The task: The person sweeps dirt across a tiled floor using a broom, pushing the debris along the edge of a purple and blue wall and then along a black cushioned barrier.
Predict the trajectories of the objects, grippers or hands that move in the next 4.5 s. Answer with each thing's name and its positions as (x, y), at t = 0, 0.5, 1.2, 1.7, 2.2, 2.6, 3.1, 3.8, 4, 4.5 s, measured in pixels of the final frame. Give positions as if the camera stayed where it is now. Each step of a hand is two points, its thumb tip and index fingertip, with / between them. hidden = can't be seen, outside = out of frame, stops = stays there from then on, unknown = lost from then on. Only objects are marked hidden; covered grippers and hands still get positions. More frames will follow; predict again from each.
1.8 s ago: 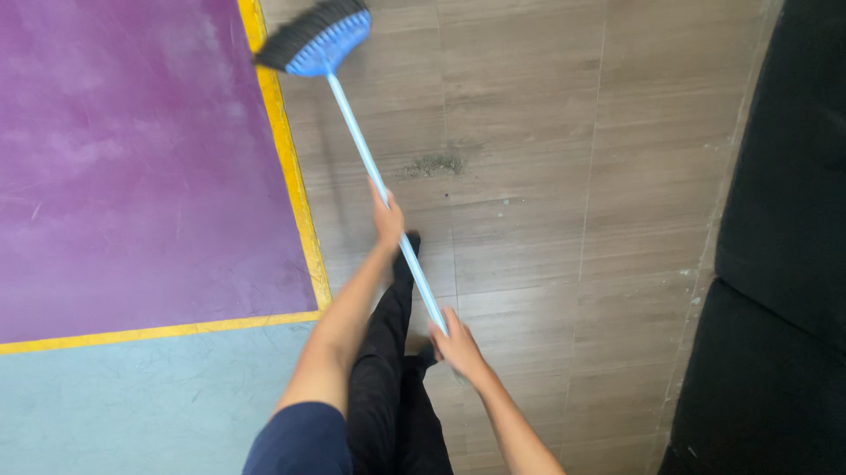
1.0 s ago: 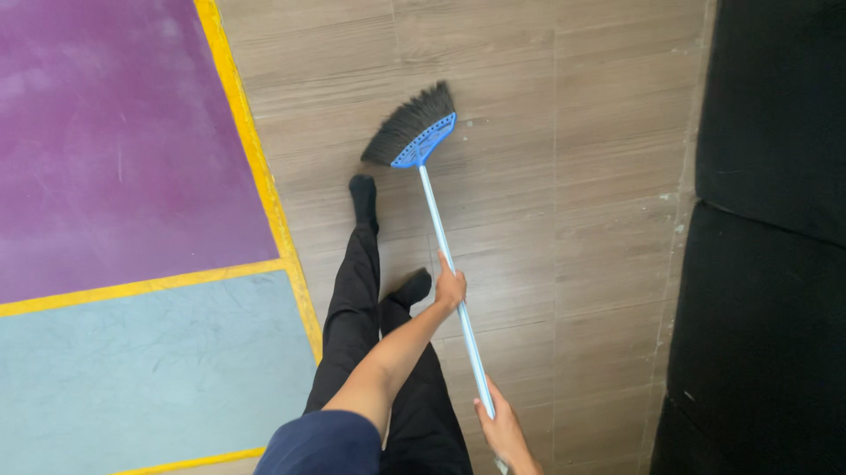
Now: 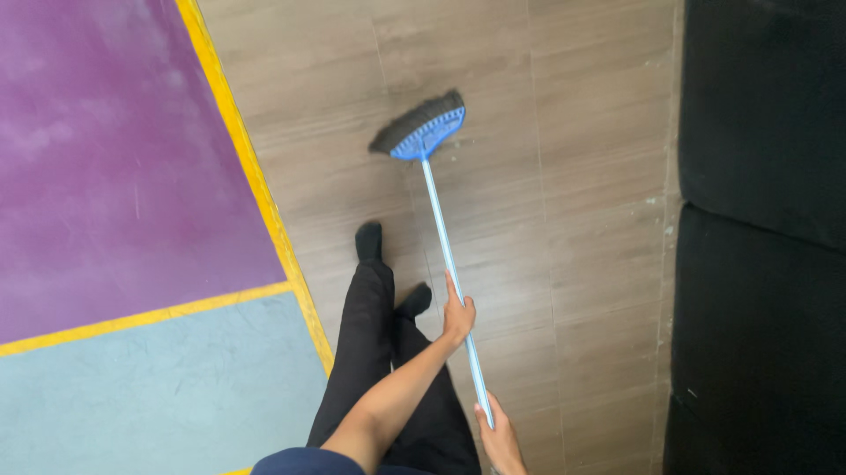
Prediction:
blue broom with black bristles: (438, 215) outside outside outside (510, 24) outside outside outside outside (462, 118)
left hand: (465, 295)/(441, 267) (455, 82)/(444, 67) (518, 115)/(506, 116) outside (499, 164)/(477, 149) (576, 80)/(564, 88) (598, 56)/(580, 60) outside/(634, 8) (604, 31)/(608, 50) (458, 267)/(468, 283)
right hand: (477, 400)/(481, 385) (479, 122)/(471, 126) (475, 72)/(489, 43) outside (483, 104)/(505, 80) (565, 14)/(585, 2) (574, 12)/outside outside (590, 3)/outside (443, 202)/(463, 170)

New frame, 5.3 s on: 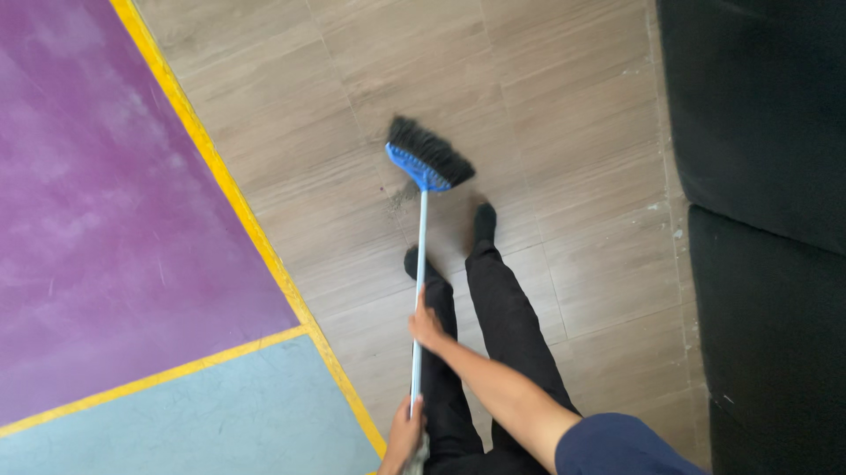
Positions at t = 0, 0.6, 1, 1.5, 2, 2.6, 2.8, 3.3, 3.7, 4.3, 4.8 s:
blue broom with black bristles: (422, 241) outside (592, 22) (632, 24) (523, 170) (549, 157) (501, 203) (469, 177) (443, 232) (426, 243) (417, 360)
left hand: (422, 393)/(427, 401) (564, 144)/(547, 133) (559, 169)/(547, 145) (555, 162)/(551, 148) (461, 314)/(458, 295) (492, 232)/(496, 218) (426, 325)/(432, 307) (428, 330)/(428, 308) (416, 381)/(418, 361) (437, 396)/(432, 370) outside/(443, 474)
right hand: (414, 313)/(428, 277) (551, 42)/(555, 28) (553, 105)/(562, 98) (579, 98)/(589, 91) (483, 235)/(499, 224) (517, 186)/(527, 180) (449, 263)/(458, 256) (439, 245)/(452, 241) (422, 298)/(439, 275) (423, 312)/(435, 284) (429, 415)/(435, 390)

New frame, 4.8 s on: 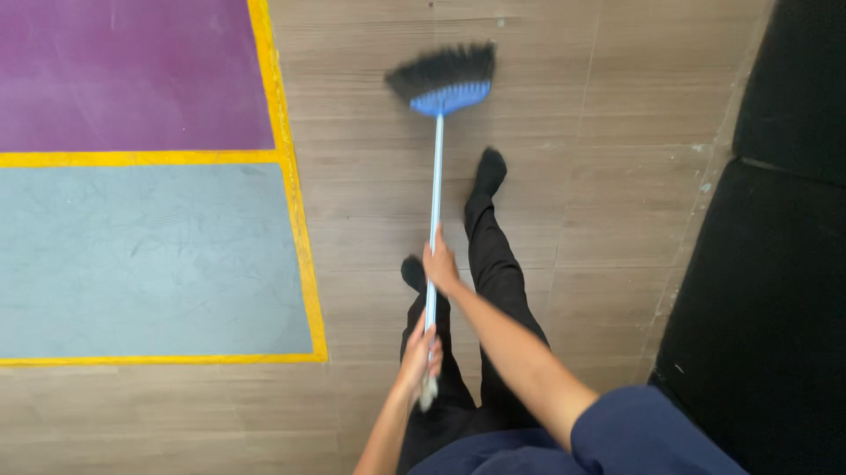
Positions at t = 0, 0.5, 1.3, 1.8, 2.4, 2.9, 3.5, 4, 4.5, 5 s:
blue broom with black bristles: (438, 165) (416, 154) (428, 264) outside (588, 66) outside (616, 120) (736, 64) (566, 165) (546, 175)
left hand: (433, 326)/(428, 305) (410, 305)/(407, 280) (408, 427)/(405, 405) (601, 121)/(601, 84) (538, 190)/(526, 171) (696, 44)/(681, 25) (577, 233)/(575, 198) (663, 134)/(652, 123) (493, 270)/(488, 249) (474, 268)/(476, 251)
right hand: (427, 243)/(441, 220) (413, 221)/(427, 195) (409, 344)/(426, 319) (593, 72)/(611, 59) (539, 136)/(567, 117) outside (563, 179)/(584, 166) (661, 109)/(681, 107) (511, 208)/(535, 196) (495, 216)/(518, 206)

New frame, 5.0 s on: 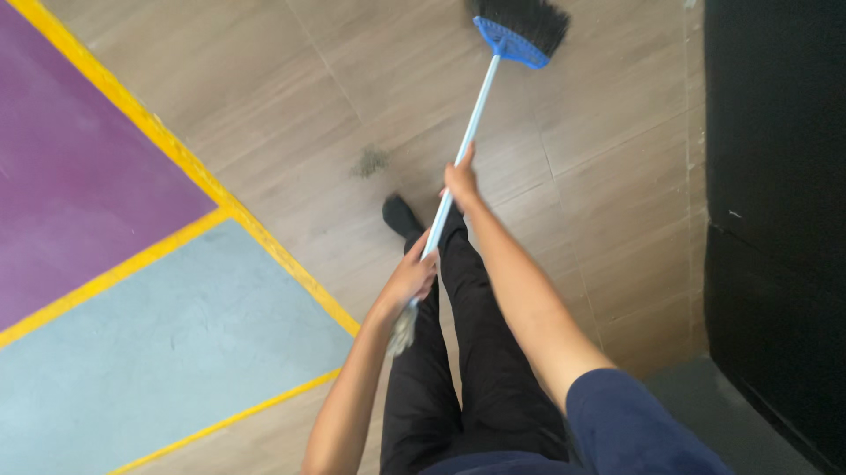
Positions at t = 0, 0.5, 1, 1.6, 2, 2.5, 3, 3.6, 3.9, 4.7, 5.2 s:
blue broom with black bristles: (478, 108) (431, 191) (412, 214) (586, 12) outside (554, 78) outside (441, 234) (456, 136) (452, 228) (680, 70)
left hand: (436, 260)/(435, 235) (411, 377)/(400, 341) (399, 381)/(390, 351) (508, 233)/(499, 200) (598, 100)/(585, 89) (546, 289)/(526, 262) (584, 119)/(568, 100) (432, 407)/(421, 378) (432, 302)/(424, 272) (424, 409)/(416, 379) (623, 193)/(615, 167)
right hand: (450, 175)/(472, 150) (413, 265)/(436, 237) (392, 280)/(416, 249) (521, 115)/(547, 96) (594, 16)/outside (528, 188)/(550, 160) (578, 51)/(605, 27) (421, 300)/(441, 271) (438, 190)/(458, 168) (424, 311)/(430, 293) (626, 109)/(635, 100)

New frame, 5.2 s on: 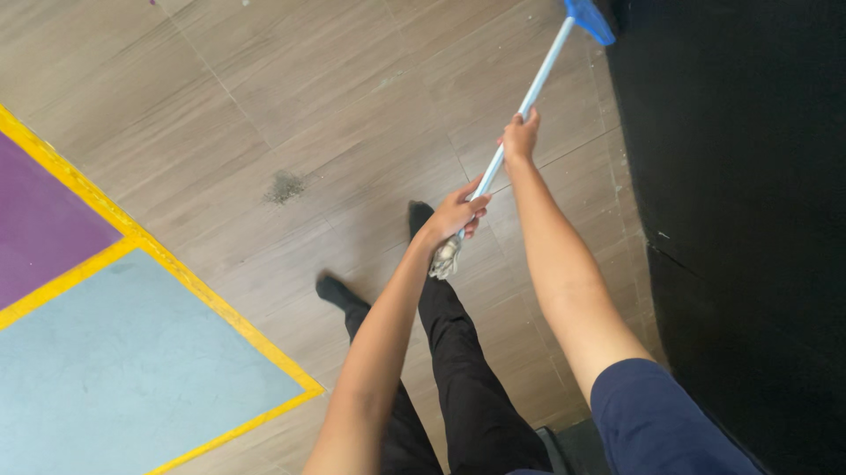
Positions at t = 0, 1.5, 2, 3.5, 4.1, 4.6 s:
blue broom with black bristles: (542, 77) (393, 250) (293, 237) (345, 357) (227, 355) (315, 428)
left hand: (484, 203)/(483, 176) (370, 419)/(360, 397) (324, 391)/(315, 363) outside/(404, 474) (295, 422)/(281, 401) outside
right hand: (511, 118)/(523, 109) (373, 316)/(391, 294) (305, 293)/(321, 265) (382, 434)/(383, 403) (245, 347)/(236, 324) (367, 457)/(361, 434)

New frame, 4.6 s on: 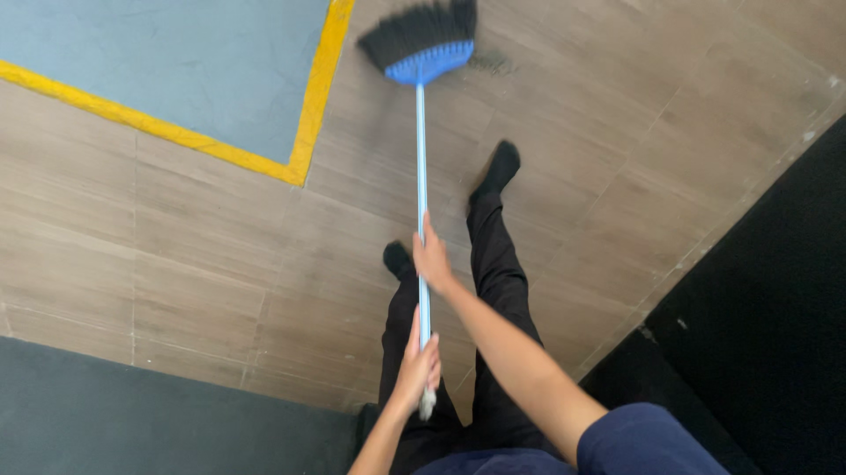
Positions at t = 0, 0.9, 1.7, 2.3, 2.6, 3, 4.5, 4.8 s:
blue broom with black bristles: (422, 145) (363, 188) (489, 124) (466, 212) (475, 139) (472, 120) (425, 352) (485, 286)
left hand: (435, 338)/(417, 308) (366, 326)/(355, 294) (468, 286)/(459, 254) (450, 402)/(441, 386) (467, 344)/(468, 332) (486, 244)/(490, 241) outside (418, 416)/(420, 412)
right hand: (417, 236)/(429, 210) (366, 217)/(380, 196) (468, 178)/(489, 151) (447, 310)/(462, 287) (460, 242)/(473, 218) (465, 140)/(474, 117) (393, 415)/(409, 394) (445, 337)/(462, 319)

